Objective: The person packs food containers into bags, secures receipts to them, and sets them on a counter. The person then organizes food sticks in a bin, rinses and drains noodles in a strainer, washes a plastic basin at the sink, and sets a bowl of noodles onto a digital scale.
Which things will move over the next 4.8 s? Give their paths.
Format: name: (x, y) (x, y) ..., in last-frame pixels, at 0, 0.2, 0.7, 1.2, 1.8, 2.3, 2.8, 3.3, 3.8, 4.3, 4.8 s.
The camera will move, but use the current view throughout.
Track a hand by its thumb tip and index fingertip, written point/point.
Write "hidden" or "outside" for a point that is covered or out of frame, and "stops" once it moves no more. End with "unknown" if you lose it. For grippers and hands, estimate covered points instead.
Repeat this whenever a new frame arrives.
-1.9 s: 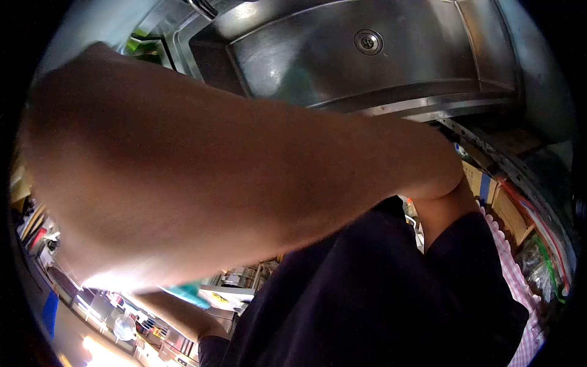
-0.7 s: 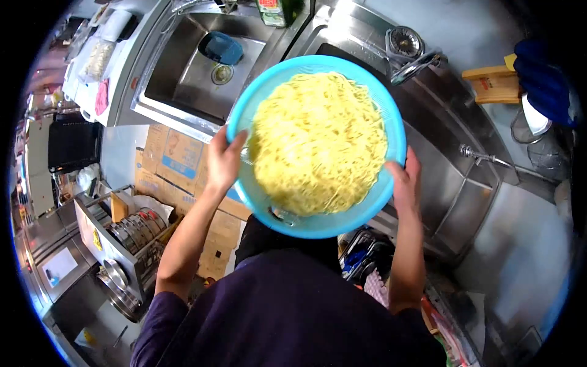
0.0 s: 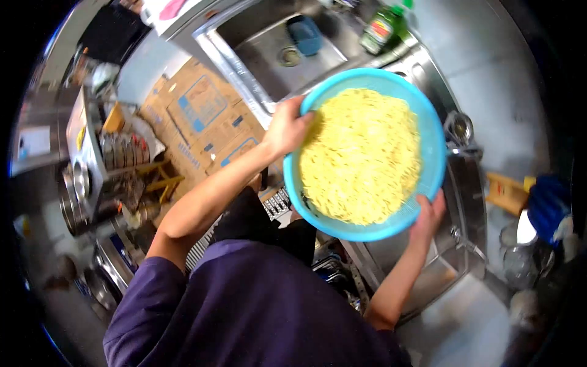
turquoise plastic colander: (365, 154) (355, 139) (191, 29) (107, 18) (89, 18) hidden hidden hidden hidden hidden (106, 39)
pile of yellow noodles: (360, 156) (366, 146) (256, 52) (130, 25) (99, 24) outside hidden outside stops
left hand: (316, 114)/(315, 110) (293, 92)/(298, 94) (145, 34)/(147, 42) (86, 41)/(87, 42) (75, 35)/(75, 36) unknown
right hand: (420, 196)/(425, 179) (429, 184)/(439, 163) (277, 29)/(282, 14) outside outside unknown

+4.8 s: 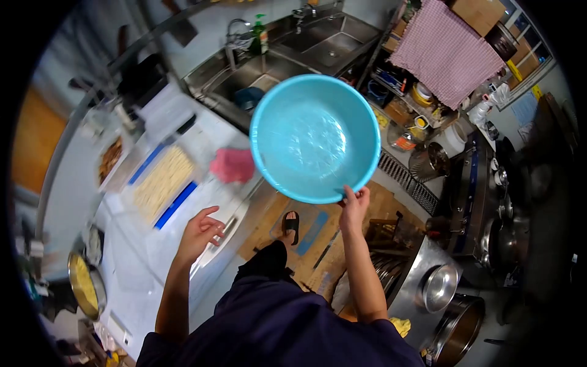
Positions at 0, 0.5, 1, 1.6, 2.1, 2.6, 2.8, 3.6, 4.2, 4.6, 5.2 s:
turquoise plastic colander: (315, 139) (392, 94) (341, 38) (320, 40) (321, 31) (316, 38) (316, 41) (317, 47) (316, 33) (320, 33) (325, 40)
left hand: (218, 226)/(218, 208) (374, 103)/(364, 112) (339, 51)/(334, 55) (326, 46)/(320, 51) (327, 29)/(321, 27) (316, 42)/(309, 41) (310, 45)/(306, 49) (307, 49)/(308, 50) (318, 33)/(312, 33) (310, 28)/(303, 30) (330, 52)/(328, 53)
right hand: (347, 186)/(353, 186) (414, 124)/(418, 125) (364, 34)/(365, 33) (305, 26)/(300, 22) (321, 27)/(318, 32) (325, 31)/(321, 34) (331, 37)/(327, 39) (316, 36)/(316, 40) (315, 28)/(313, 33) (324, 32)/(322, 34) (311, 25)/(308, 26)

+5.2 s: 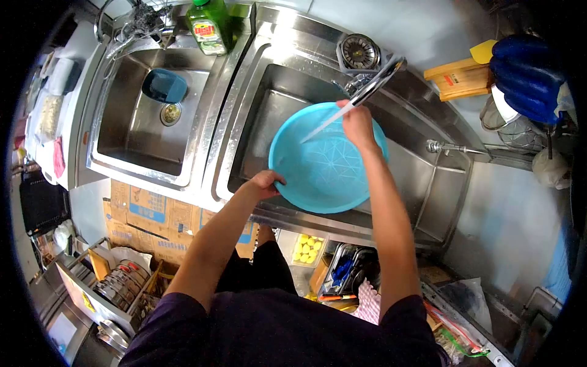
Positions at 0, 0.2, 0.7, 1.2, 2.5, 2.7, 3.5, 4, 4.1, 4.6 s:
turquoise plastic colander: (327, 158) (322, 161) (311, 151) (376, 204) (365, 240) (417, 309) hidden hidden hidden hidden
left hand: (283, 180)/(285, 176) (281, 177)/(284, 169) (303, 196)/(316, 161) (252, 230)/(265, 209) (117, 238)/(116, 226) (123, 231)/(121, 217) (124, 243)/(125, 238) (135, 305)/(137, 306) (125, 298)/(127, 298) (76, 273)/(74, 268)
right hand: (342, 108)/(340, 102) (335, 80)/(332, 75) (344, 154)/(335, 149) (404, 213)/(400, 212) (404, 255)/(399, 253) (434, 324)/(439, 315) unknown

